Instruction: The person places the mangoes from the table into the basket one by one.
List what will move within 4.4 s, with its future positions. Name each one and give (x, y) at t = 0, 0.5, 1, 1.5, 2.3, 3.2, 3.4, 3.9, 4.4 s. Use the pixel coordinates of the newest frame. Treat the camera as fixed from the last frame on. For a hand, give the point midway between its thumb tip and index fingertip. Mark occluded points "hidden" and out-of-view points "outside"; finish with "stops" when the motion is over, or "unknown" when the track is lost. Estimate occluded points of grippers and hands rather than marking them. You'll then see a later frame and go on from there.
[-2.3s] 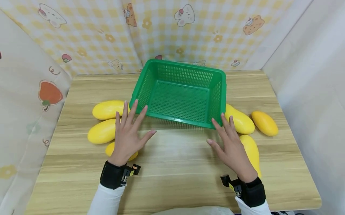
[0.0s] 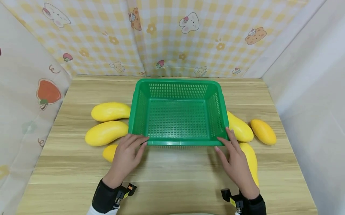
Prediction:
green plastic basket: (177, 113) (176, 120) (177, 126) (177, 131) stops
small orange-yellow mango: (118, 153) (118, 153) (118, 153) (118, 153) (118, 153) (118, 157) (118, 157) (117, 158) (110, 156)
left hand: (145, 142) (143, 151) (141, 157) (140, 163) (118, 158) (120, 159) (120, 159) (118, 160) (110, 157)
right hand: (216, 144) (218, 149) (220, 159) (221, 163) (229, 145) (221, 147) stops

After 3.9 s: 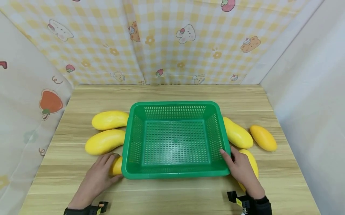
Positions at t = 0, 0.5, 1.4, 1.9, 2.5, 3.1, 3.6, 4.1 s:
small orange-yellow mango: (116, 165) (109, 163) (112, 136) (134, 125) (156, 123) (160, 120) (162, 123) (161, 124)
left hand: (117, 168) (109, 165) (109, 136) (133, 124) (156, 123) (164, 120) (166, 123) (166, 125)

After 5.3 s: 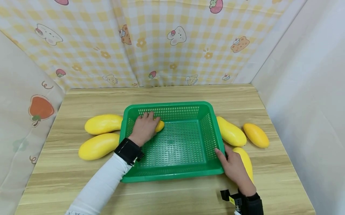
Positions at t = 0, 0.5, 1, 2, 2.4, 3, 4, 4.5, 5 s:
left hand: (155, 125) (155, 127) (155, 127) (116, 123) (97, 136) (93, 151) (98, 147) (101, 146) (93, 145)

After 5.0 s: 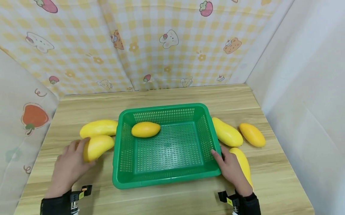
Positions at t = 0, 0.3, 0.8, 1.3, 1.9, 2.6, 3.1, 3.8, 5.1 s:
large yellow mango: (93, 149) (91, 138) (111, 122) (129, 116) (150, 115) (168, 118) (177, 119) (181, 120) (181, 127)
left hand: (88, 151) (85, 141) (107, 123) (124, 116) (147, 116) (165, 119) (174, 120) (180, 121) (181, 127)

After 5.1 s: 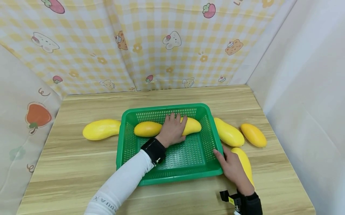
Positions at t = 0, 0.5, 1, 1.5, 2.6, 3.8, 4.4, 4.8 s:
left hand: (184, 127) (184, 128) (184, 129) (184, 125) (115, 110) (103, 128) (102, 129) (94, 124)

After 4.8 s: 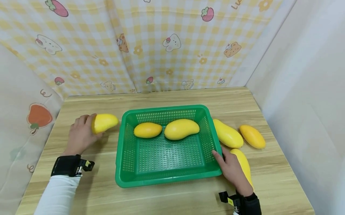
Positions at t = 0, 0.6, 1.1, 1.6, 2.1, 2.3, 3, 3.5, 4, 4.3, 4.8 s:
large yellow mango: (100, 124) (100, 114) (115, 111) (133, 114) (146, 123) (149, 126) (152, 133) (154, 140) (155, 142) stops
left hand: (95, 125) (96, 115) (110, 111) (129, 113) (143, 123) (146, 125) (150, 133) (152, 141) (155, 144) stops

